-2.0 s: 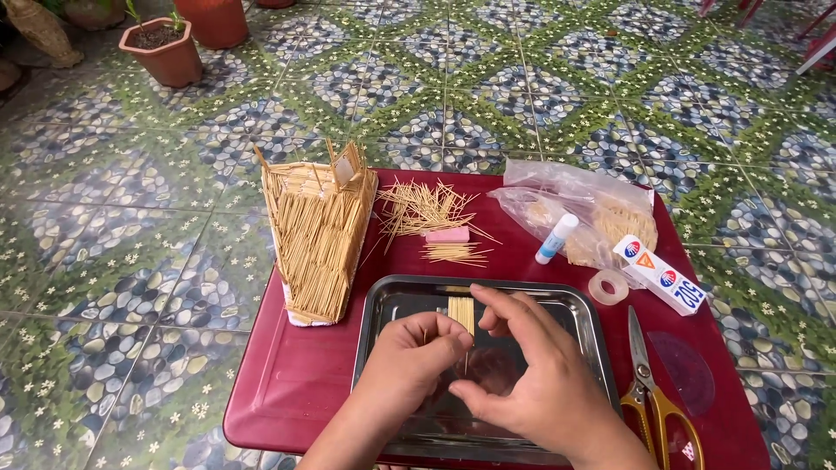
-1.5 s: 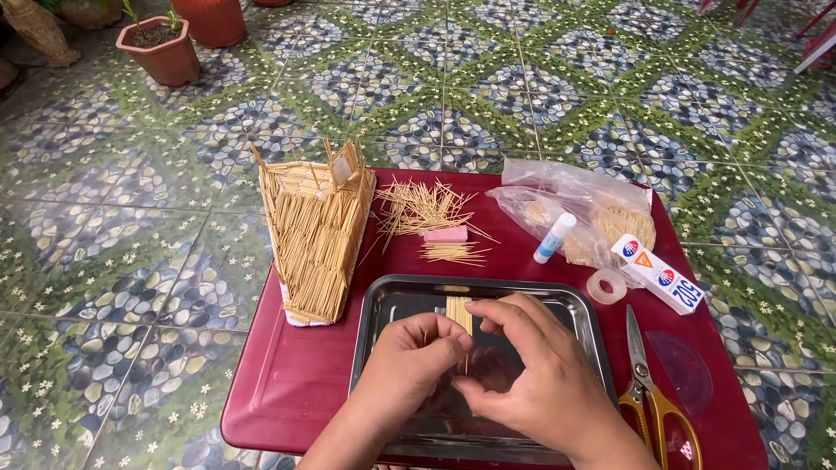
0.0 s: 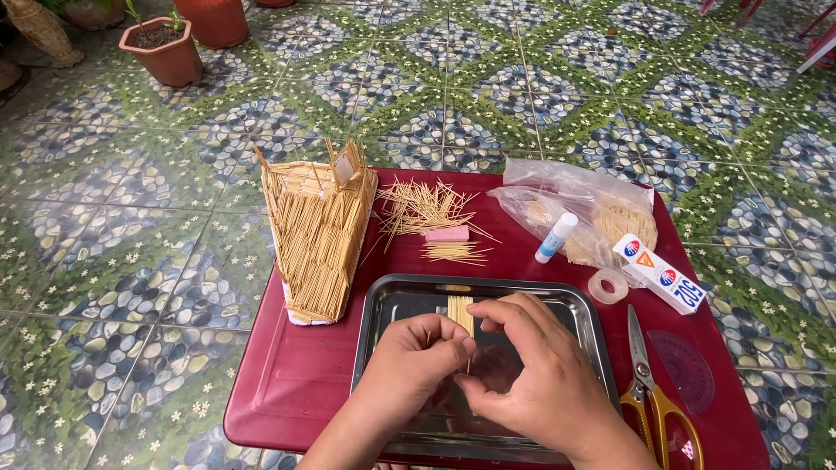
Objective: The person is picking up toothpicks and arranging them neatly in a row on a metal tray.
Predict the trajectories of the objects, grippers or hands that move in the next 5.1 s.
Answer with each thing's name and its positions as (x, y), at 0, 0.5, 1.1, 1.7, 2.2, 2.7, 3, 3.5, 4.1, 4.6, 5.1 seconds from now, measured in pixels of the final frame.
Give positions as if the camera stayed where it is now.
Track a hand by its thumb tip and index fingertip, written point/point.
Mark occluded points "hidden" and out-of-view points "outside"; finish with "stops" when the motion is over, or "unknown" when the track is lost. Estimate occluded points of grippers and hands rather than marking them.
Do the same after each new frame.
thin wooden toothpick: (469, 343) (469, 342) (467, 342) (465, 340) (457, 337) (452, 335) (453, 337) (464, 345) (469, 348) (472, 350) (467, 355)
left hand: (472, 341)/(463, 354) (469, 339)/(463, 351) (468, 339)/(461, 351) (466, 336)/(458, 351) (461, 333)/(453, 346) (459, 333)/(450, 343) (462, 330)/(453, 343) (468, 347)/(462, 359) (475, 349)/(464, 363) (475, 366)/(467, 372) (463, 344)/(458, 355)
right hand: (470, 379)/(471, 313) (472, 377)/(473, 311) (467, 376)/(470, 311) (491, 350)/(473, 301) (500, 345)/(484, 320) (507, 349)/(494, 352) (488, 355)/(474, 349) (508, 342)/(481, 326) (513, 350)/(479, 328) (510, 357)/(467, 330) (506, 374)/(486, 385)

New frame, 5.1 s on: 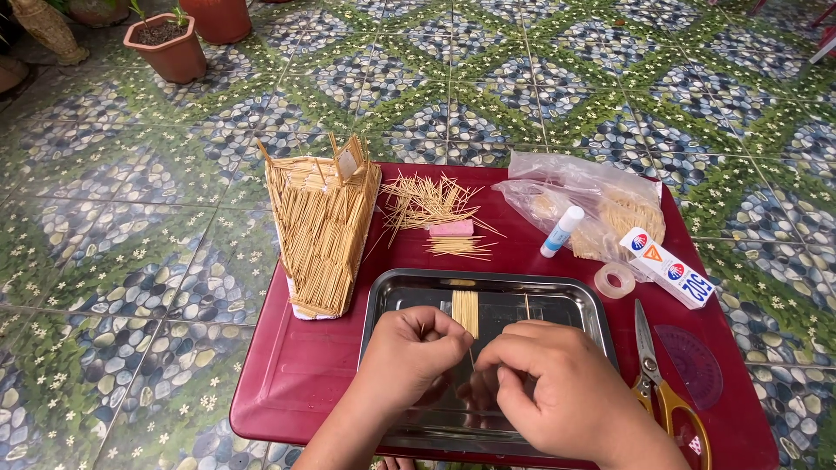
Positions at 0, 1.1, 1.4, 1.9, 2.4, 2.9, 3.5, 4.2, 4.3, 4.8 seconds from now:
thin wooden toothpick: (470, 349) (471, 338) (459, 322) (461, 321) (497, 311) (511, 304) (490, 311) (489, 311) stops
left hand: (466, 338)/(462, 349) (473, 337)/(467, 349) (463, 322)/(455, 334) (459, 314)/(453, 327) (463, 316)/(444, 331) (444, 302)/(454, 308) (457, 297)/(468, 286) (449, 308)/(466, 286) (450, 310)/(468, 288) (457, 312)/(473, 290)
right hand: (510, 368)/(489, 379) (488, 338)/(485, 345) (489, 358)/(491, 375) (468, 348)/(475, 335) (503, 316)/(507, 316) (525, 308)/(524, 315) (504, 312)/(510, 331) (502, 314)/(509, 333) stops

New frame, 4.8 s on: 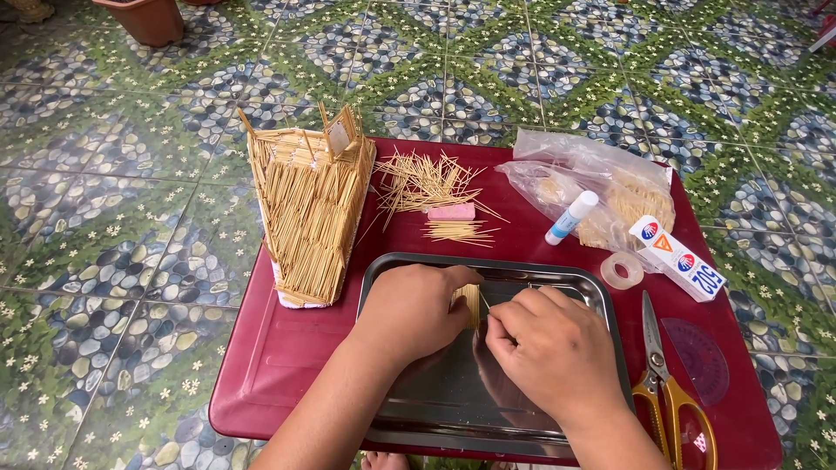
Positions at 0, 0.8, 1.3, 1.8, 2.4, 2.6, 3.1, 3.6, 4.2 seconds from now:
left hand: (457, 303)/(474, 278) (464, 320)/(483, 291) (465, 325)/(483, 297) (470, 328)/(484, 299) (469, 327)/(484, 296) (468, 327)/(483, 293) (471, 327)/(482, 300) (471, 329)/(484, 301) (469, 331)/(482, 307)
right hand: (503, 310)/(509, 331) (507, 312)/(510, 329) (498, 316)/(508, 333) (495, 320)/(506, 336) (495, 320)/(506, 338) (496, 321)/(504, 336) (496, 319)/(506, 337) (496, 319)/(509, 342) (490, 326)/(506, 343)

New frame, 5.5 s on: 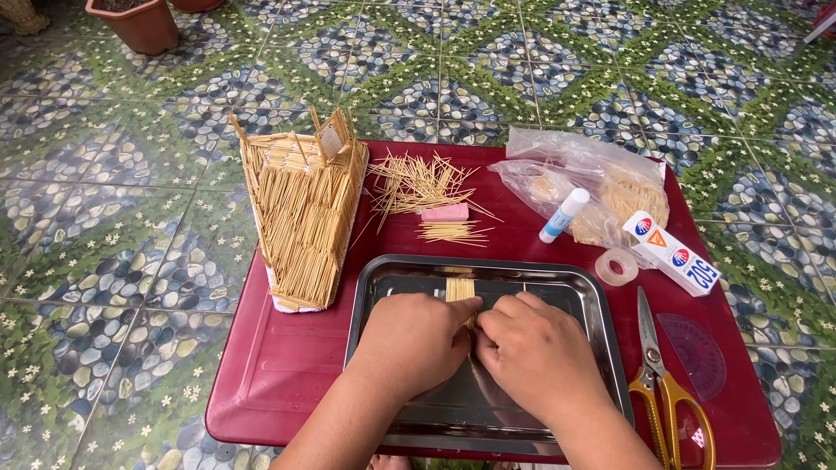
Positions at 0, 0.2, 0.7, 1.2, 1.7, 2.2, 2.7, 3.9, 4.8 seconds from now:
left hand: (463, 329)/(474, 309) (462, 329)/(475, 306) (463, 329)/(475, 311) (464, 329)/(468, 319) (461, 332)/(473, 308) (465, 341)/(447, 353) stops
right hand: (482, 330)/(497, 342) (481, 331)/(498, 343) (484, 333)/(494, 340) (487, 339)/(495, 344) (487, 340)/(492, 341) (492, 338)/(495, 339) (496, 335)/(493, 332) (494, 327)/(488, 311) (502, 311)/(486, 293)

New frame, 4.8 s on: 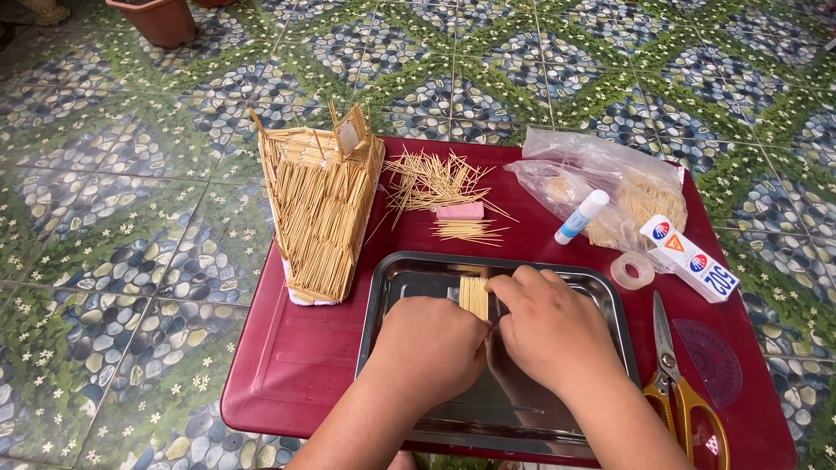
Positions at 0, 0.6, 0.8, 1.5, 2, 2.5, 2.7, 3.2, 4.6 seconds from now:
thin wooden toothpick: hidden hidden hidden hidden (464, 305) (477, 302) (503, 307) (508, 298) (511, 340)
left hand: (474, 341)/(464, 351) (473, 339)/(463, 353) (473, 341)/(465, 352) (470, 312)/(475, 304) (470, 290)/(493, 281) (485, 299)/(511, 282) (474, 292)/(501, 278) (501, 310)/(498, 312) (454, 284)/(466, 292)
right hand: (516, 309)/(499, 292) (515, 309)/(497, 295) (517, 310)/(502, 295) (547, 300)/(524, 282) (496, 318)/(495, 311) (493, 323)/(493, 327) (502, 316)/(503, 329) (509, 302)/(503, 307) (538, 353)/(540, 364)

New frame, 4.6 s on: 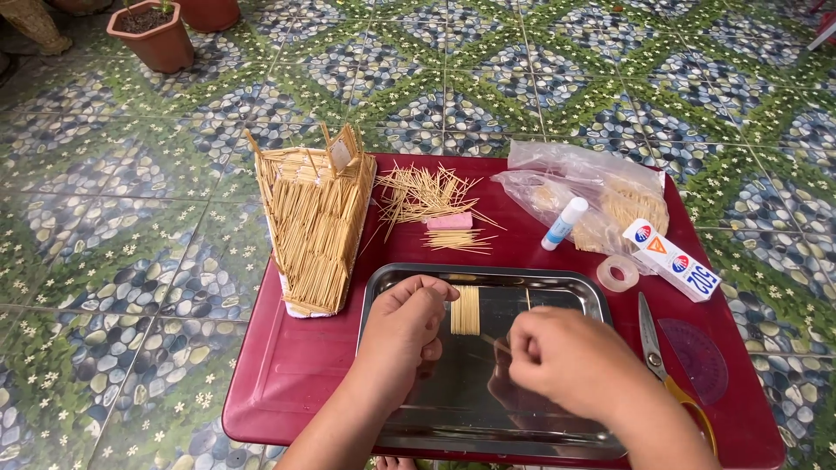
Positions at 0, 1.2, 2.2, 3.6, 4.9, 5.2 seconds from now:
thin wooden toothpick: (500, 345) hidden (478, 327) (483, 332) (507, 300) (491, 308)
left hand: (442, 292)/(453, 300) (485, 317)/(478, 327) (478, 318)/(473, 327) (487, 337)/(482, 342) (464, 324)/(460, 313) (463, 325)/(459, 312)
right hand: (526, 356)/(529, 367) (519, 338)/(496, 328) (516, 350)/(487, 334) (489, 374)/(482, 300) (517, 301)/(512, 305) (503, 313)/(502, 319)

